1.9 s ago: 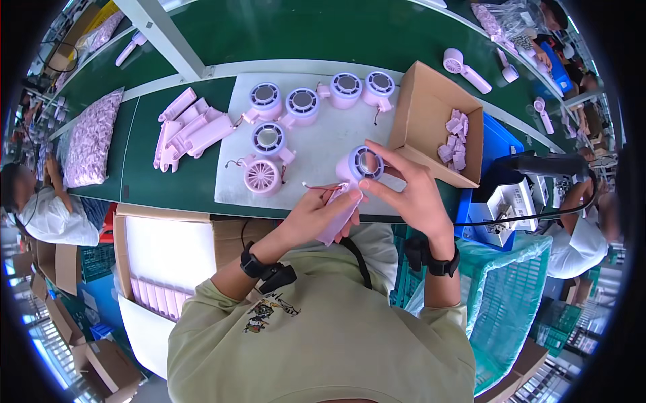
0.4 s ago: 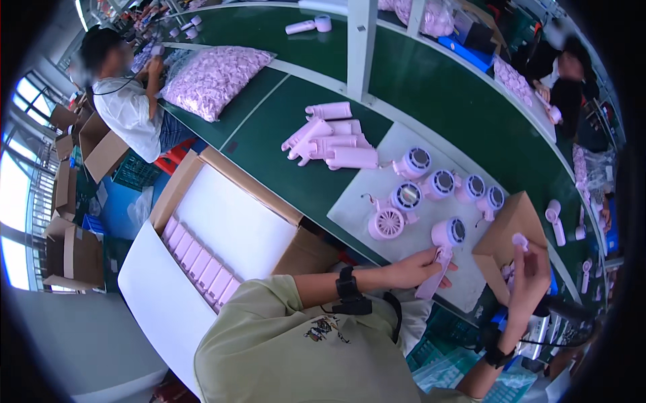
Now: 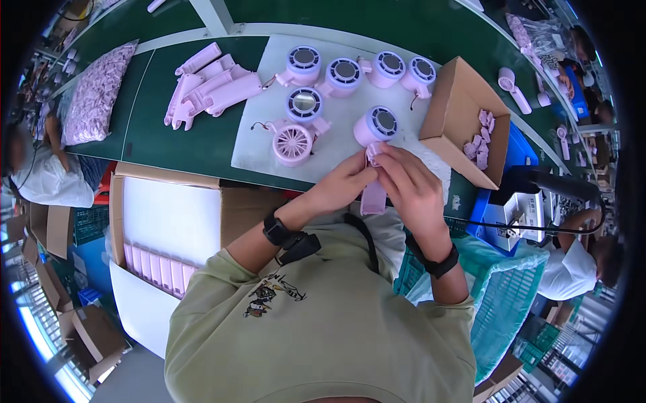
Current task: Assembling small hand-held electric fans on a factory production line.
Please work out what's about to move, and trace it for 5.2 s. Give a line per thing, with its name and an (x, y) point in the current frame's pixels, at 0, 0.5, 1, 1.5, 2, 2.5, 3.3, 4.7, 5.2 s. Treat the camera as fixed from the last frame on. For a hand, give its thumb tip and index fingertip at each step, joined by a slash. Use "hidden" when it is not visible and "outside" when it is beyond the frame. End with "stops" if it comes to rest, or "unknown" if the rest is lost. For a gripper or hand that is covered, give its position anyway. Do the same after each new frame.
pink fan head with lilac ring: (376, 125) (369, 137) (424, 185) (468, 161) (486, 180) (500, 196) (511, 204) (456, 25) (456, 25)
pink handle shell: (373, 189) (366, 210) (396, 261) (433, 246) (478, 234) (486, 239) (476, 249) (478, 52) (478, 52)
black electric screwdriver: (553, 183) hidden hidden hidden (562, 282) (560, 264) (533, 279) (552, 223) (558, 196)
pink handle shell: (234, 93) (234, 93) (234, 93) (234, 93) (234, 93) (234, 93) (234, 93) (234, 93) (232, 68)
left hand: (376, 169)/(388, 156) (396, 151)/(406, 166) (429, 180)/(437, 184) (420, 175)/(426, 188) (411, 189)/(415, 203) (426, 197)/(427, 216) (457, 205)/(454, 224) (275, 65)/(275, 50) (240, 85)/(231, 50)
right hand: (384, 171)/(384, 158) (394, 179)/(397, 167) (419, 187)/(412, 172) (564, 195)/(568, 201) (570, 261)/(571, 260) (563, 242)/(560, 239) (556, 287)/(555, 270) (554, 206)/(555, 203) (505, 165)/(541, 182)

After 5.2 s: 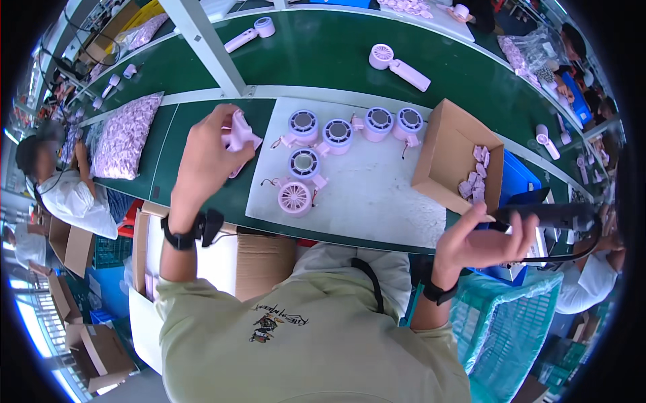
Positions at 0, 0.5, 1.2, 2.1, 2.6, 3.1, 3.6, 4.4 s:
black electric screwdriver: (540, 217) (554, 202) stops
pink fan head with lilac ring: (408, 123) (410, 135) (425, 148) (406, 174) (397, 174) (379, 167) (364, 160) (379, 167)
pink handle shell: (242, 133) (369, 209) (375, 205) (380, 220) (382, 213) (379, 220) (374, 210) (383, 216)
left hand: (249, 147)/(241, 116) (364, 222)/(363, 196) (385, 215)/(394, 198) (399, 207)/(399, 219) (393, 229)/(399, 212) (387, 222)/(400, 193) (370, 198)/(385, 179) (386, 209)/(396, 191)
right hand: (483, 198)/(518, 207) (405, 137)/(414, 116) (423, 152)/(446, 132) (399, 184)/(421, 159) (395, 214)/(396, 195) (388, 227)/(383, 218) (461, 205)/(460, 194) (456, 205)/(457, 196)

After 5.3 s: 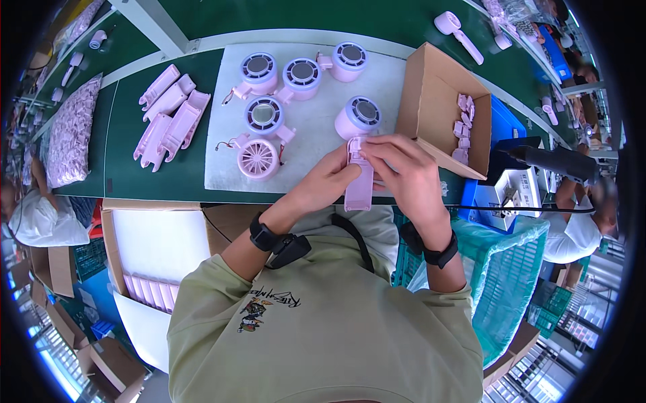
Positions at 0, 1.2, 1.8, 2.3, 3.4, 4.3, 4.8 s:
black electric screwdriver: (557, 161) (557, 161) (563, 259) (566, 228) (563, 247) (524, 260) (522, 259)
pink fan head with lilac ring: (358, 118) (345, 99) (393, 148) (413, 169) (414, 169) (452, 181) (455, 186)
pink handle shell: (358, 179) (382, 194) (373, 223) (385, 229) (384, 226) (414, 245) (416, 249)
small pink hinge cover: (356, 149) hidden (382, 195) (398, 204) (399, 204) (435, 221) (438, 225)
left hand: (362, 164)/(376, 149) (374, 144)/(387, 147) (391, 176)/(401, 190) (411, 194)/(411, 211) (413, 193)/(410, 210) (454, 207)/(447, 226) (457, 211)/(451, 227)
right hand: (372, 160)/(370, 148) (500, 173)/(525, 169) (570, 238)/(575, 232) (565, 210)/(560, 210) (568, 220)/(555, 226) (568, 267)/(566, 244) (567, 267)/(565, 243)

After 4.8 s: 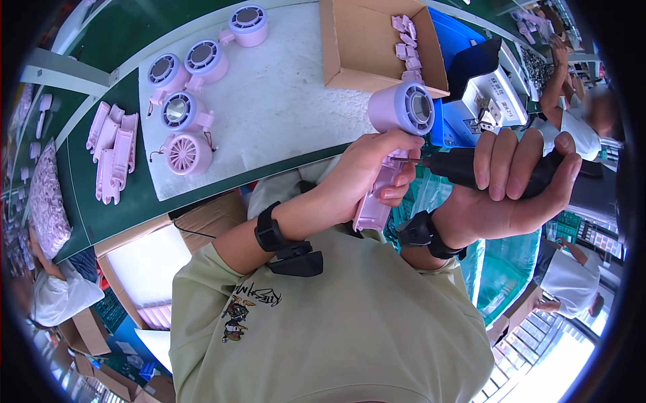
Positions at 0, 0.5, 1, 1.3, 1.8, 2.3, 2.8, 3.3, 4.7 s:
black electric screwdriver: (515, 173) (521, 196) (548, 182) (591, 162) (591, 150) (585, 160) (569, 133) (515, 173) (501, 159)
pink fan head with lilac ring: (402, 109) (400, 115) (386, 108) (342, 99) (341, 94) (333, 93) (323, 95) (358, 101) (348, 92)
pink handle shell: (380, 194) (371, 202) (368, 188) (348, 180) (349, 173) (341, 168) (336, 168) (356, 187) (360, 181)
small pink hinge cover: (397, 159) (387, 164) (378, 157) hidden hidden hidden hidden hidden hidden
left hand: (414, 137)/(415, 158) (403, 139)/(418, 165) (392, 139)/(405, 159) (350, 139)/(356, 145) (346, 131)/(351, 140) (335, 128)/(342, 136) (325, 122)/(335, 132) (376, 128)/(384, 147) (364, 109)/(378, 130)
right hand: (579, 173)/(566, 138) (575, 229)/(566, 193) (596, 204)/(591, 184) (603, 155)/(588, 151) (597, 131)/(579, 129) (589, 143)/(578, 140) (549, 107)/(547, 110) (578, 170)/(563, 139) (579, 169)/(564, 125)

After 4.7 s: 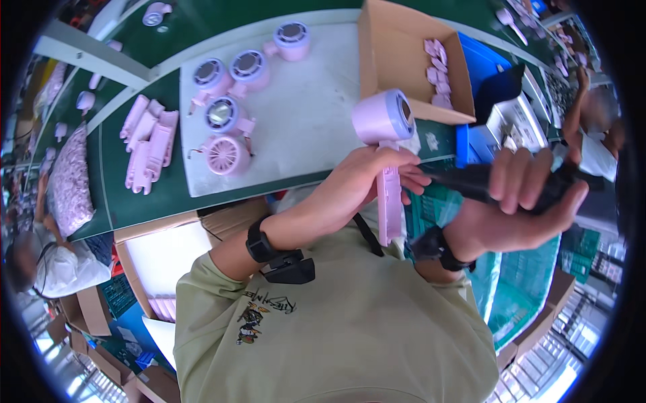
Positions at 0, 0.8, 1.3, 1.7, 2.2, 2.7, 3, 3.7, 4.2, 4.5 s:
black electric screwdriver: (515, 185) (551, 143) (549, 113) (544, 78) stops
pink fan head with lilac ring: (384, 117) outside stops
pink handle shell: (390, 199) outside stops
pink fan head with lilac ring: (292, 41) (292, 41) (292, 41) (292, 41) (297, 41) (328, 73) (352, 101) (338, 107) (334, 107) (333, 110)
pink handle shell: hidden hidden (142, 166) (186, 168) (330, 123) (321, 141) (335, 158) (349, 185) (344, 184) (339, 184)
left hand: (397, 134)/(408, 154) (180, 62)/(191, 60) (171, 165)/(163, 158) (174, 179)/(169, 172) (327, 133)/(321, 117) (338, 123)/(351, 115) (358, 142)/(368, 139) (350, 174)/(377, 129) (340, 175)/(369, 136) (339, 175)/(367, 139)
right hand: (586, 195)/(573, 154) (538, 122)/(536, 112) (544, 111)/(559, 121) (450, 93)/(472, 76) (295, 55)/(294, 23) (356, 100)/(320, 43) (383, 123)/(347, 71) (441, 82)/(438, 70) (442, 72)/(440, 66) (444, 73)/(442, 66)

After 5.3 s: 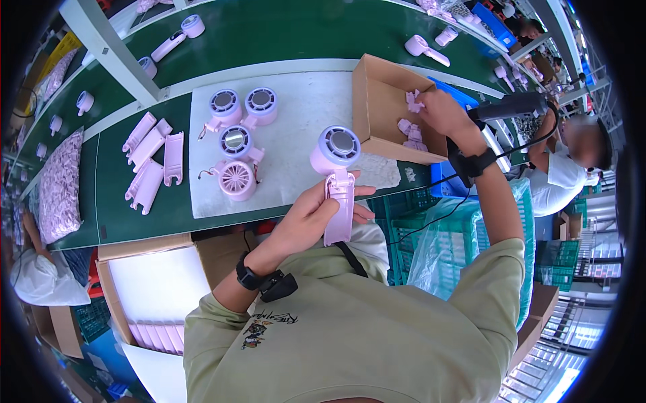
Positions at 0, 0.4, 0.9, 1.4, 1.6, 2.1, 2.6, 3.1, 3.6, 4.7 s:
black electric screwdriver: (510, 107) (510, 107) (510, 107) (510, 107) (510, 107) (510, 107) (510, 107) (510, 107) (510, 107) (547, 193)
pink fan head with lilac ring: (336, 150) (336, 144) (344, 157) (347, 160) (353, 165) (325, 144) (293, 137) (296, 136) (318, 142) (367, 165)
pink handle shell: (339, 211) (344, 215) (343, 225) (343, 222) (341, 215) (351, 202) (337, 187) (342, 187) (359, 185) (356, 227)
small pink hinge cover: (415, 102) (348, 183) (347, 193) (346, 200) (346, 193) (345, 177) (322, 169) (327, 168) (346, 171) (355, 207)
left hand: (337, 202)/(359, 174) (345, 199)/(362, 177) (349, 210)/(360, 190) (351, 214)/(359, 194) (351, 213)/(364, 195) (336, 173)/(359, 155) (323, 154)/(347, 152) (324, 154)/(353, 141) (345, 159)/(362, 144) (360, 192)/(369, 200)
right hand: (423, 111)/(418, 101) (370, 191)/(355, 171) (359, 200)/(357, 180) (363, 210)/(364, 192) (367, 206)/(373, 185) (350, 184)/(333, 209) (341, 196)/(349, 181) (331, 197)/(337, 186) (351, 197)/(355, 188) (543, 169)/(537, 168)

